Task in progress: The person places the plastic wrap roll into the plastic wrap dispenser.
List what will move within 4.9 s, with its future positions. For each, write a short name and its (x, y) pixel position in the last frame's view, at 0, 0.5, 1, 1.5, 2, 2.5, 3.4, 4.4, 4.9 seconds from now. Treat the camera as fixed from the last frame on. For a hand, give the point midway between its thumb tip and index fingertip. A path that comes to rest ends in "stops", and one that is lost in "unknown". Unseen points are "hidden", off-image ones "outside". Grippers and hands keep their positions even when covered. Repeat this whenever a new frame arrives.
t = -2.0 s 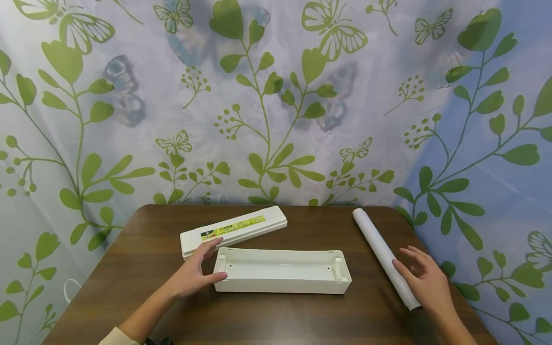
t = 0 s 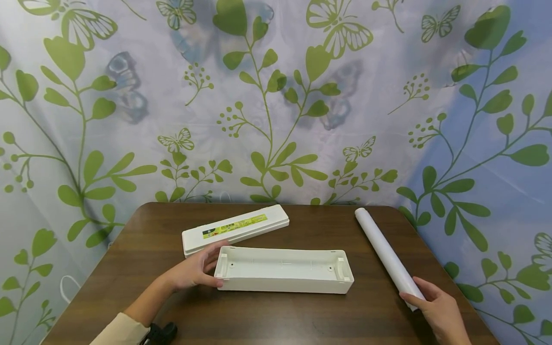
white plastic wrap roll: (385, 254) (384, 253) (384, 253) (386, 251) (388, 250) (388, 249) (379, 243) (356, 236) (347, 230)
right hand: (412, 285) (412, 286) (413, 287) (416, 284) (419, 283) (421, 280) (417, 272) (400, 261) (393, 253)

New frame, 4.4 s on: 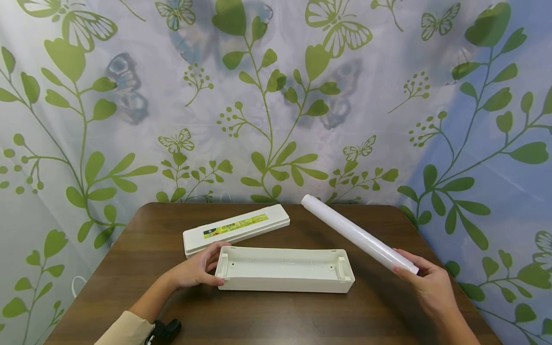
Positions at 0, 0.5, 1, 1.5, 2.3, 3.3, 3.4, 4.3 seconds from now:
white plastic wrap roll: (356, 235) (347, 229) (339, 226) (330, 225) (318, 230) (301, 239) (300, 241) (292, 248)
right hand: (401, 260) (393, 252) (386, 244) (381, 241) (371, 238) (356, 242) (355, 243) (345, 248)

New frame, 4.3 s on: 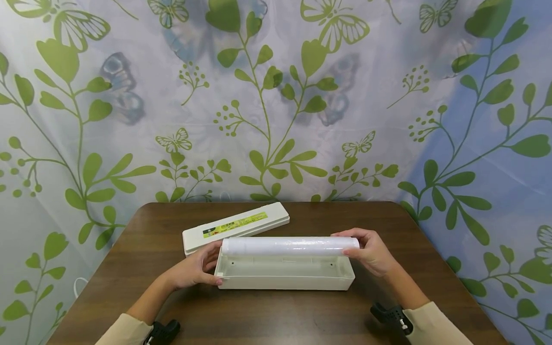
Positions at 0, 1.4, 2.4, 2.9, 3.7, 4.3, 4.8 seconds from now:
white plastic wrap roll: (291, 246) (284, 257) (284, 258) (283, 258) (283, 261) stops
right hand: (344, 246) (337, 254) (336, 255) (336, 258) (336, 261) (335, 263) (334, 267)

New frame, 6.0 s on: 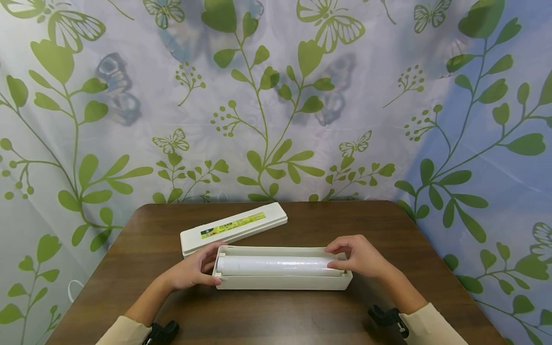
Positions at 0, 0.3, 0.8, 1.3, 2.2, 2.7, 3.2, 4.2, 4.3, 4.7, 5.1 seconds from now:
left hand: (227, 263) (227, 263) (227, 262) (226, 261) (198, 237) (182, 233) (183, 231) (188, 235) (189, 235) (192, 238) (193, 241)
right hand: (331, 260) (332, 257) (335, 251) (339, 248) (344, 254) (348, 257) (347, 260) stops

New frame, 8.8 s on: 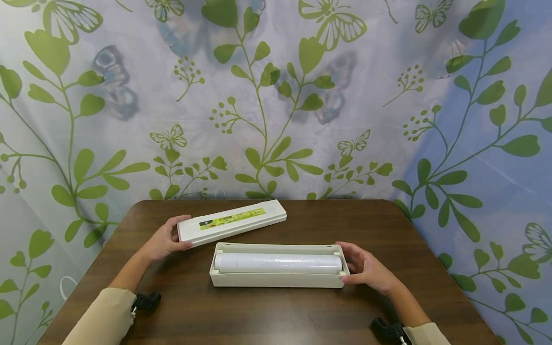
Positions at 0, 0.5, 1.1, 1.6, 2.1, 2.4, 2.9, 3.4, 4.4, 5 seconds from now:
white dispenser lid with yellow-green label: (232, 220) (233, 220) (234, 220) (233, 218) (234, 215) (235, 214) (241, 215) (248, 217) (262, 228) (265, 228)
left hand: (194, 231) (195, 231) (194, 231) (194, 229) (193, 226) (192, 226) (195, 225) (200, 225) (211, 230) (214, 231)
right hand: (343, 261) (343, 261) (343, 261) (343, 261) (346, 260) (345, 254) (337, 238) (329, 227) stops

